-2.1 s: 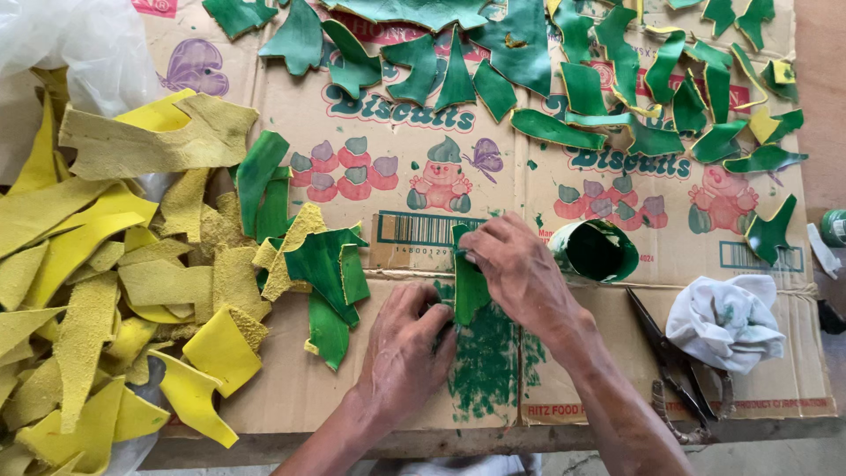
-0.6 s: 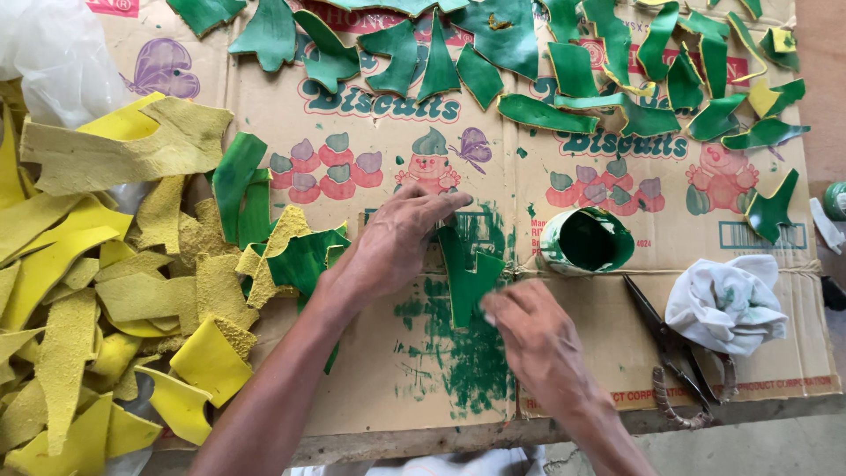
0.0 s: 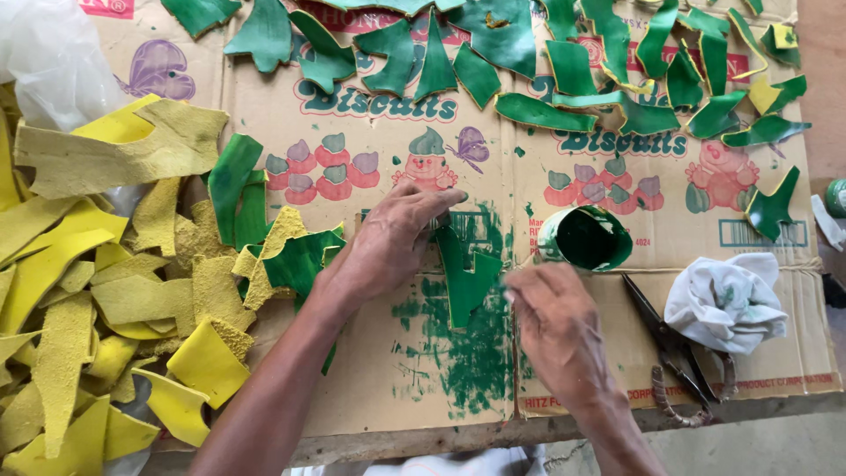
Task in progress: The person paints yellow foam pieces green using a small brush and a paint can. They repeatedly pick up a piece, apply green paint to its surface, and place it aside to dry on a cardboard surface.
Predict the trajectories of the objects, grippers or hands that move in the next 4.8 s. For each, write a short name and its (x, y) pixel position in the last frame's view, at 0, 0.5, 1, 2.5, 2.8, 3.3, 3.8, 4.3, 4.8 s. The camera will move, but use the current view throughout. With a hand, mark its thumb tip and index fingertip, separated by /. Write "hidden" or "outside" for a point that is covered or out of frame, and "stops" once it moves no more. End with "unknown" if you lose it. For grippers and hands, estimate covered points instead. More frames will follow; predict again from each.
notched green foam piece: (464, 278) (460, 278) (459, 282) (460, 288) (453, 290) (460, 288) (486, 289) (468, 291) (425, 257)
small paint-soaked sponge brush: (508, 294) (489, 299) (473, 267) (469, 355) (459, 269) (487, 287) (520, 357) (519, 361) (474, 315)
left hand: (417, 237)/(459, 189) (417, 237)/(459, 193) (420, 244)/(458, 193) (419, 249)/(457, 198) (416, 252)/(454, 190) (418, 245)/(454, 192) (475, 321)/(452, 242) (422, 318)/(418, 245) (398, 282)/(361, 198)
right hand: (508, 293)/(503, 282) (500, 299)/(488, 286) (484, 272)/(475, 255) (481, 357)/(461, 343) (466, 268)/(453, 254) (499, 294)/(488, 277) (527, 364)/(518, 345) (524, 367)/(524, 352) (486, 321)/(489, 306)

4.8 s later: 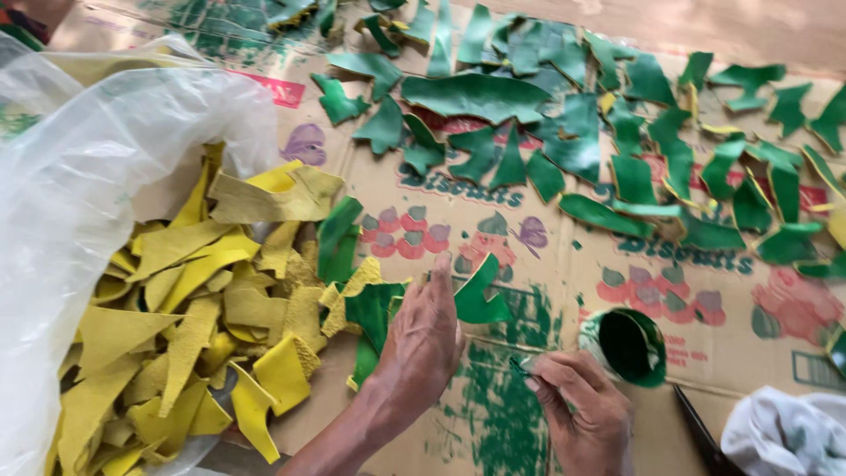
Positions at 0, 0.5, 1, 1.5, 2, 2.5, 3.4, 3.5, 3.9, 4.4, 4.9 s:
notched green foam piece: (477, 297) (302, 56) (295, 27) (275, 52) stops
small green foam strip: (399, 322) (399, 322) (399, 322) (399, 322) (402, 316) (471, 330) (467, 324) (466, 326) (466, 329) (465, 326) (466, 339)
small paint-soaked sponge brush: (520, 368) (431, 223) (434, 219) (447, 282) (495, 334) (535, 339) hidden hidden hidden hidden (499, 414)
left hand: (457, 322)/(439, 248) (323, 99)/(244, 39) (324, 69)/(282, 20) (377, 161)/(382, 152) (395, 319)/(391, 277) (446, 308)/(461, 283) (410, 333)/(413, 305) (410, 331)/(413, 305) (408, 326)/(414, 303) (398, 319)/(408, 295) (460, 360)/(447, 277)
right hand: (530, 377)/(533, 362) (443, 232)/(444, 215) (442, 229)/(445, 209) (453, 294)/(457, 278) (500, 340)/(507, 325) (535, 349)/(541, 333) (480, 340)/(459, 317) (482, 360)/(460, 335) (463, 307)/(451, 291) (486, 360)/(462, 339) (513, 427)/(497, 406)

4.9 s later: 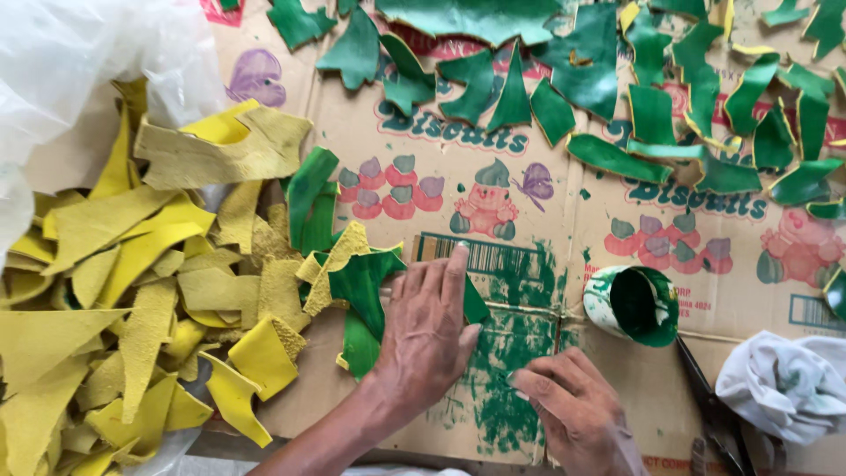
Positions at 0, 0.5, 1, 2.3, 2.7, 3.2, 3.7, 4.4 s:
small green foam strip: (473, 303) (431, 231) (278, 14) (278, 77) stops
boot-shaped green foam piece: (360, 282) (360, 282) (360, 282) (472, 313) (466, 344) (475, 315) (473, 313) (471, 305)
small paint-soaked sponge brush: (516, 383) (493, 331) (469, 309) (594, 365) (559, 348) (495, 265) (467, 251) hidden
left hand: (473, 332)/(459, 245) (435, 258)/(416, 172) (291, 48)/outside (433, 335)/(436, 301) (437, 290)/(448, 263) (428, 342)/(456, 303) (419, 326)/(439, 286) (424, 321)/(437, 276)
right hand: (529, 394)/(515, 378) (498, 339)/(497, 326) (481, 307)/(479, 299) (605, 377)/(619, 363) (564, 356)/(570, 343) (506, 271)/(502, 257) (477, 253)/(471, 242) (512, 347)/(490, 330)

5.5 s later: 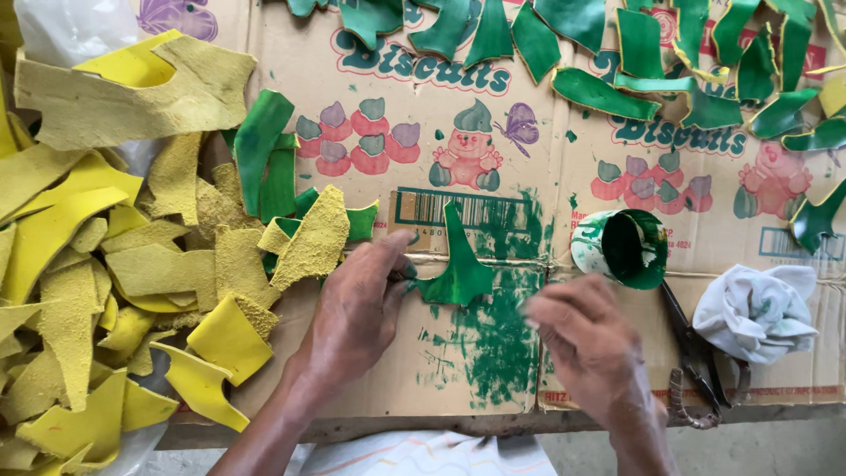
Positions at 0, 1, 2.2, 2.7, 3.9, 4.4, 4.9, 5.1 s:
boot-shaped green foam piece: (459, 274) (456, 280) (461, 295) (470, 278) (478, 301) (476, 295) (473, 292) (473, 269)
small paint-soaked sponge brush: (530, 319) (478, 267) (455, 320) (453, 304) (474, 237) (500, 358) (468, 347) (453, 309)
left hand: (398, 288)/(408, 236) (400, 292)/(405, 239) (425, 347)/(433, 330) (419, 310)/(427, 295) (423, 310)/(427, 295) (425, 304)/(426, 293) (418, 306)/(422, 292) (418, 308)/(423, 293)
right hand: (531, 319)/(523, 308) (490, 269)/(478, 259) (486, 332)/(464, 314) (470, 312)/(456, 297) (484, 239)/(478, 228) (508, 364)/(490, 349) (482, 339)/(463, 330) (464, 315)/(455, 305)

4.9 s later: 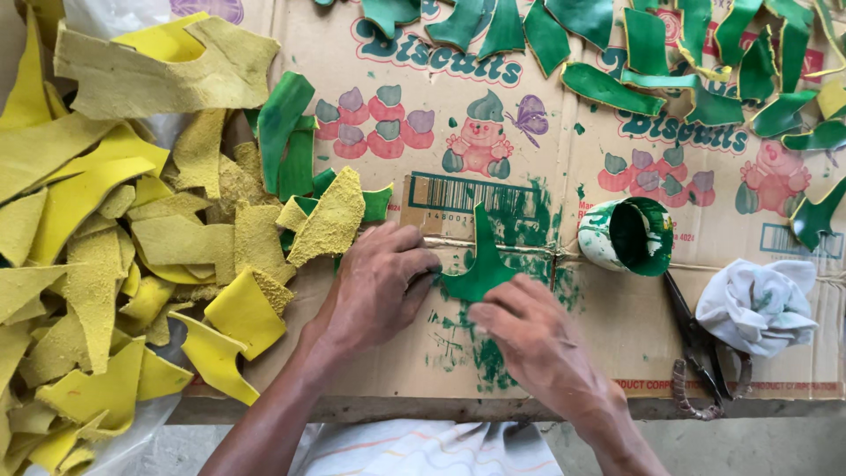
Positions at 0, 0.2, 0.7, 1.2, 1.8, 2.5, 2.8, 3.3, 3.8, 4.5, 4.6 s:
boot-shaped green foam piece: (482, 271) (483, 248) (481, 276) (482, 268) (480, 258) (500, 282) (490, 271) (363, 18) outside (352, 43) (352, 43)
small paint-soaked sponge brush: (476, 324) (462, 286) (483, 212) (513, 374) (458, 278) (502, 343) (497, 317) (498, 283) (489, 272) (499, 284) (500, 286)
left hand: (427, 284)/(432, 270) (428, 285)/(433, 271) (428, 284)/(430, 272) (425, 280)/(428, 266) (423, 282)/(428, 265) (440, 306)/(479, 248) (445, 302)/(460, 236) (354, 88)/outside (278, 41)/outside (280, 59)/outside (296, 123)/(289, 84)
right hand: (489, 317)/(472, 307) (473, 293)/(464, 283) (491, 213)/(484, 201) (533, 381)/(513, 364) (476, 284)/(463, 272) (506, 350)/(506, 335) (501, 325)/(504, 313) (500, 295)/(505, 277) (493, 283)/(497, 266) (501, 293)/(508, 278) (505, 297)/(513, 283)

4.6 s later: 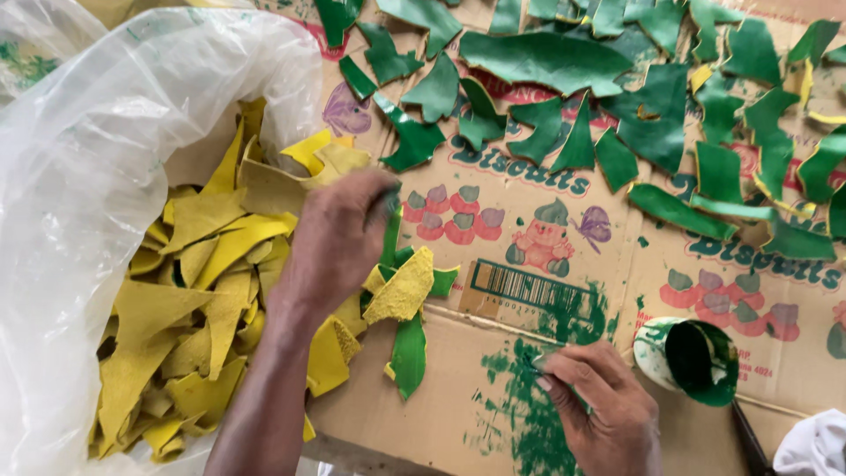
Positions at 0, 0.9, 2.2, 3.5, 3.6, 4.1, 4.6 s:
green foam piece with rough yellow back: (403, 287) (442, 294) (521, 354) (521, 367) (525, 359) (530, 365) (534, 368)
small paint-soaked sponge brush: (537, 364) (578, 412) (525, 374) (525, 333) (518, 356) (564, 374) (541, 364)
left hand: (390, 207)/(390, 183) (426, 312)/(430, 256) (488, 372)/(493, 358) (489, 382)/(488, 362) (479, 374)/(485, 355) (500, 403)/(499, 376) (534, 425)/(516, 343)
right hand: (542, 377)/(548, 362) (578, 425)/(587, 410) (532, 383)/(528, 367) (532, 344)/(531, 330) (525, 368)/(523, 354) (568, 382)/(567, 365) (552, 377)/(546, 354)

